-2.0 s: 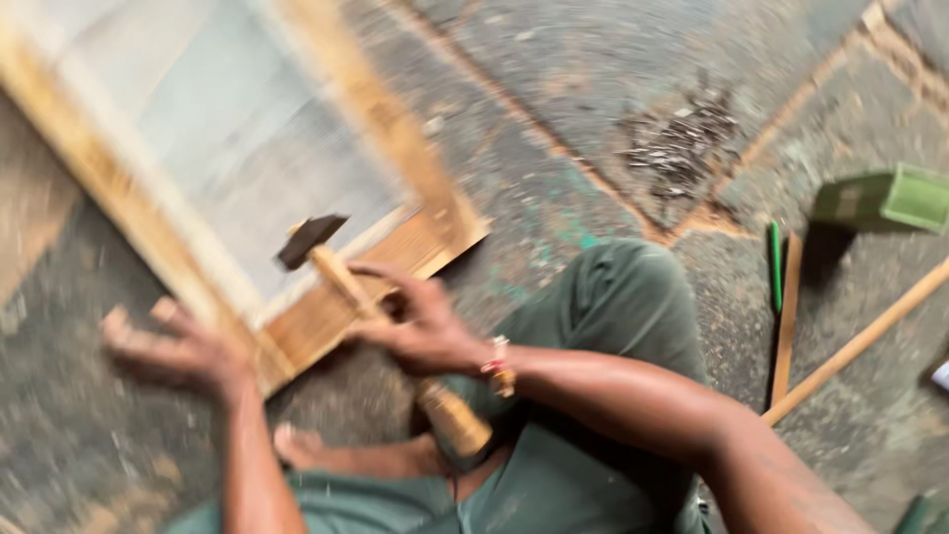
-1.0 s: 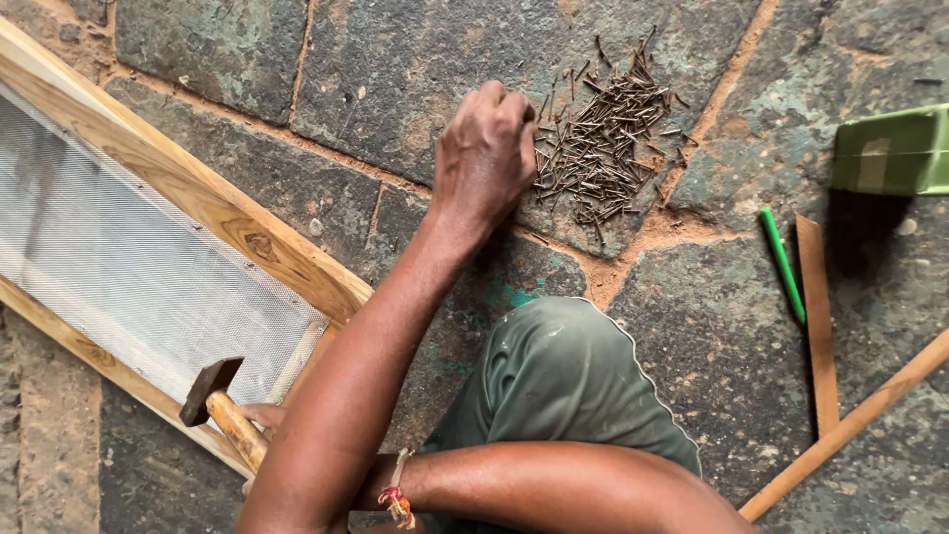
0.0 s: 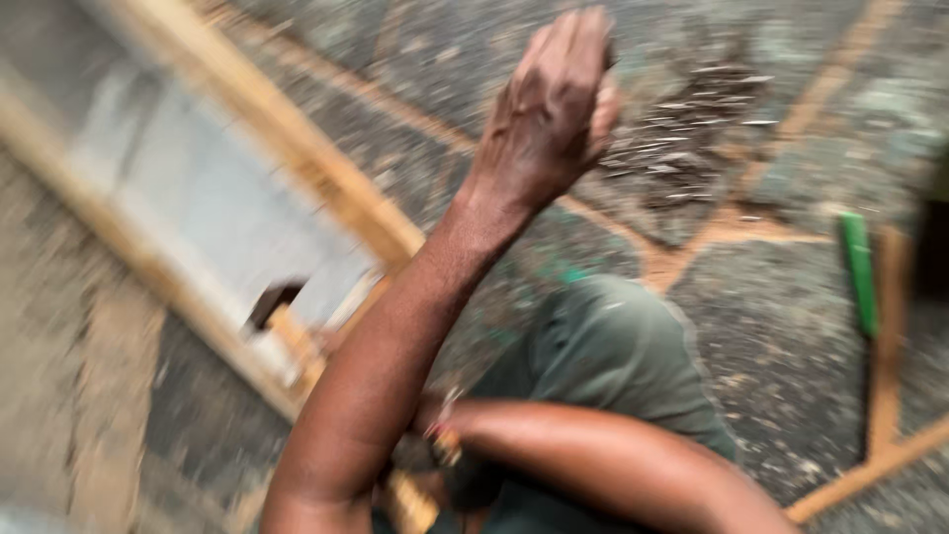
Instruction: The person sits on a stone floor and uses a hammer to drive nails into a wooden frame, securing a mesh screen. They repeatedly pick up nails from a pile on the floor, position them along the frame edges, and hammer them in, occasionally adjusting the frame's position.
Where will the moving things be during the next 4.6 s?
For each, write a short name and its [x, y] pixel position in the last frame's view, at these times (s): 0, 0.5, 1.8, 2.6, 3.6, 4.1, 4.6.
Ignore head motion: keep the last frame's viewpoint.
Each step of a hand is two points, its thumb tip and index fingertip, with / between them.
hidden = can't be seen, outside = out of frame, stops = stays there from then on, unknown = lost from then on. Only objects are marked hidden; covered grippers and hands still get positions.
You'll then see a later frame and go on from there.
wooden-handled hammer: [307, 356] [361, 300] [361, 317] [315, 278] [348, 253] [377, 271] [377, 320]
small metal nail: hidden [208, 385] [355, 294] [355, 296] [353, 293] [359, 293] [360, 299]
left hand: [601, 73]/[599, 43] [202, 389]/[197, 369] [354, 294]/[351, 304] [355, 292]/[348, 307] [354, 294]/[346, 298] [359, 297]/[357, 299] [361, 299]/[356, 304]
right hand: [320, 413]/[311, 382] [336, 313]/[330, 248] [333, 325]/[327, 261] [326, 297]/[294, 262] [355, 262]/[328, 242] [382, 282]/[357, 256] [382, 327]/[344, 307]

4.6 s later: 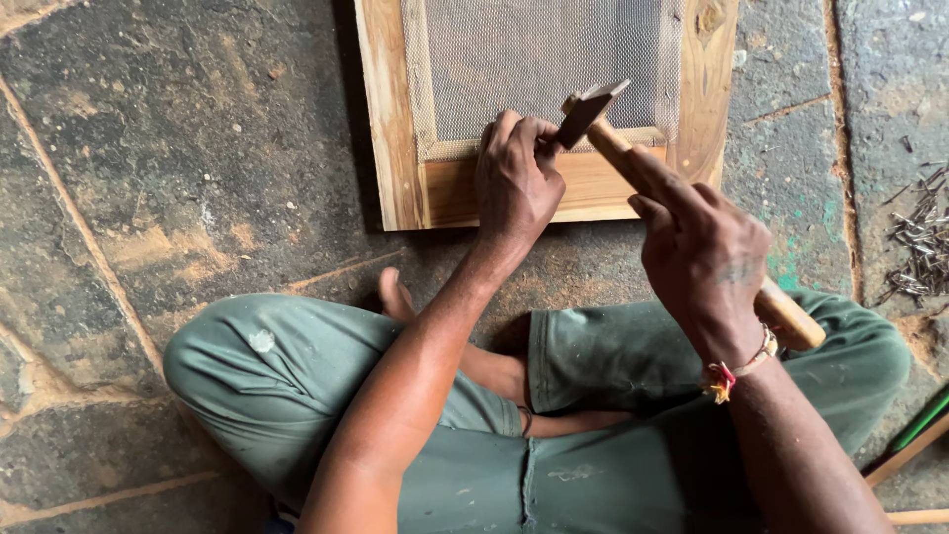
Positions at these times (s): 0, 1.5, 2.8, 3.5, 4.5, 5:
wooden-handled hammer: [660, 193] [664, 177] [687, 134] [668, 181] [683, 219] [620, 349]
wooden frame with mesh screen: [541, 71] [541, 71] [541, 71] [541, 71] [541, 71] [536, 15]
left hand: [549, 144]/[545, 145] [490, 103]/[466, 69] [491, 98]/[465, 64] [490, 93]/[467, 61] [480, 96]/[455, 63] [400, 95]/[352, 69]
right hand: [638, 200]/[642, 151] [644, 203]/[651, 155] [650, 130]/[638, 95] [641, 203]/[630, 163] [654, 222]/[633, 180] [602, 366]/[592, 339]

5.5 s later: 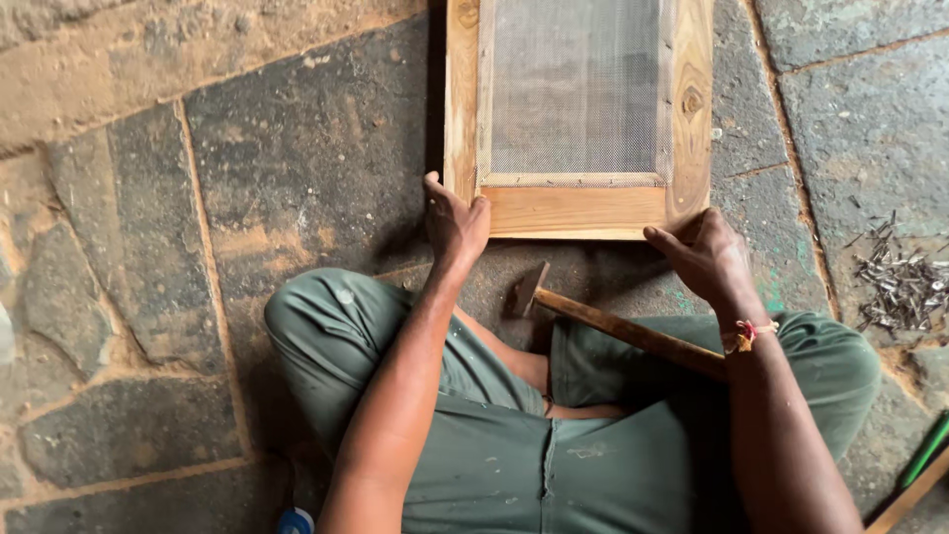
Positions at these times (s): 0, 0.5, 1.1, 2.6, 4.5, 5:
wooden frame with mesh screen: [575, 86] [589, 66] [632, 35] [508, 135] [661, 150] [776, 125]
left hand: [481, 193]/[433, 172] [448, 159]/[446, 171] [478, 153]/[481, 151] [414, 210]/[419, 199] unknown
right hand: [649, 232]/[690, 233] [703, 212]/[724, 203] [791, 215]/[761, 209] [791, 209]/[819, 181] [734, 158]/[766, 156] [743, 148]/[744, 142]

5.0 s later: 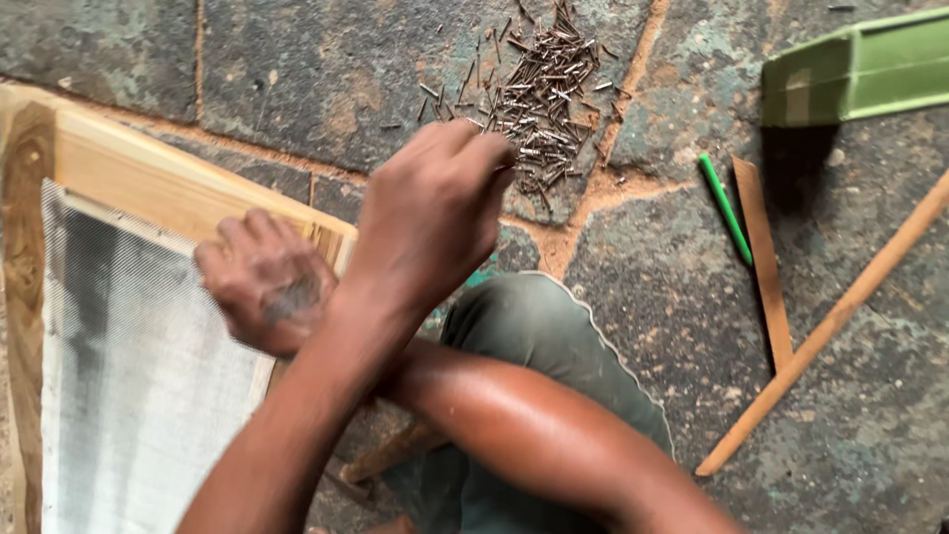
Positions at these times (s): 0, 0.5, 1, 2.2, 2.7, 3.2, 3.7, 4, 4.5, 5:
wooden frame with mesh screen: [141, 341] [149, 304] [150, 305] [152, 303] [157, 311] [100, 439] [109, 490] [105, 476] [108, 455] [126, 365]
small metal nail: hidden hidden hidden hidden hidden hidden [301, 450] [304, 478] hidden hidden
left hand: [492, 170]/[490, 168] [523, 133]/[531, 132] [579, 161]/[550, 152] [542, 160]/[540, 157] [573, 136]/[556, 135] [374, 265]/[382, 224] [293, 481]/[293, 428] [305, 503]/[286, 464] [395, 287]/[385, 270] [498, 158]/[500, 160]
right hand: [230, 268]/[225, 260] [225, 274]/[224, 262] [232, 278]/[233, 261] [210, 292]/[217, 265] [204, 294]/[216, 263] [202, 301]/[213, 267] [214, 298]/[225, 268] [217, 290]/[233, 257] [204, 313]/[222, 281] [185, 323]/[202, 295]

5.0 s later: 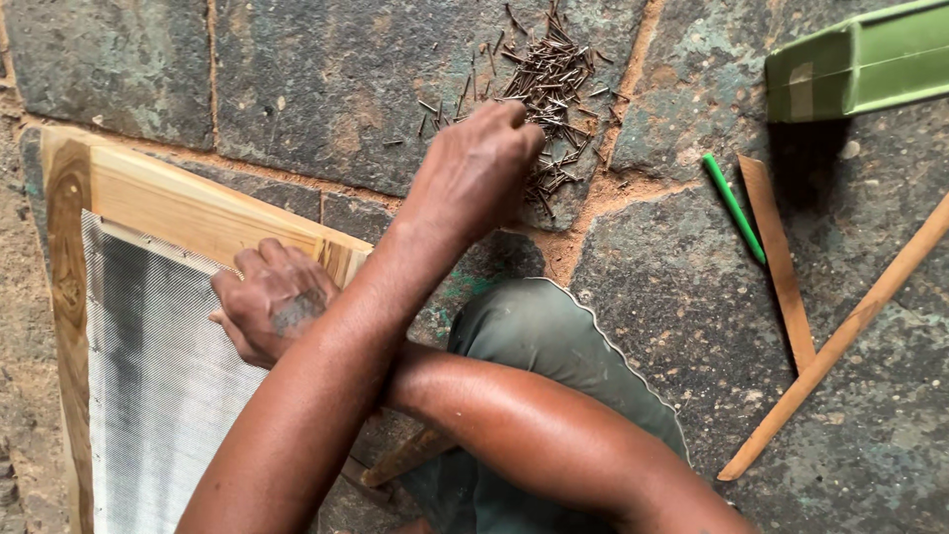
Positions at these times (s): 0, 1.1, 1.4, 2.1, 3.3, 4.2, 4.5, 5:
wooden frame with mesh screen: [171, 356] [165, 365] [162, 368] [193, 411] [286, 418] [235, 441] stops
small metal nail: hidden hidden [544, 148] hidden [289, 407] [297, 407] [304, 403] [300, 415]
left hand: [509, 148]/[512, 150] [531, 163]/[524, 159] [536, 154]/[535, 147] [296, 287]/[312, 262] [286, 409]/[293, 414] [293, 408]/[295, 408] [301, 407]/[302, 403] [300, 415]/[301, 422]
right hand: [221, 317]/[236, 290] [223, 324]/[237, 310] [238, 318]/[242, 308] [285, 282]/[269, 261] [299, 416]/[287, 418] [328, 396]/[312, 406] [330, 395]/[312, 403] [343, 403]/[323, 408]

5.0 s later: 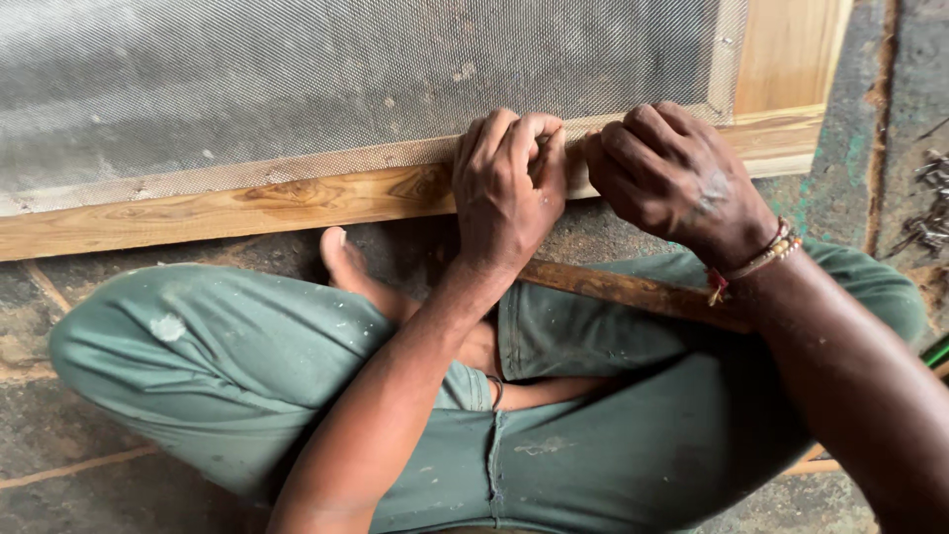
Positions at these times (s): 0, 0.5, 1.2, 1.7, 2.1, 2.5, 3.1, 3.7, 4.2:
wooden-handled hammer: [615, 289] [622, 327] [677, 265] [659, 250] [670, 251] [699, 250] [717, 142] [748, 63] outside
wooden frame with mesh screen: [371, 82] [371, 82] [371, 82] [371, 82] [371, 82] [287, 33] outside outside outside
left hand: [560, 132]/[551, 137] [559, 129]/[549, 134] [559, 131]/[549, 128] [557, 133]/[546, 127] [559, 140]/[548, 124] [582, 205]/[550, 128] outside outside outside
right hand: [608, 175]/[596, 157] [598, 340]/[617, 330] [662, 287]/[693, 239] [648, 270]/[650, 217] [650, 269]/[654, 217] [679, 272]/[699, 214] [708, 162]/[735, 95] [737, 56]/outside [768, 6]/outside

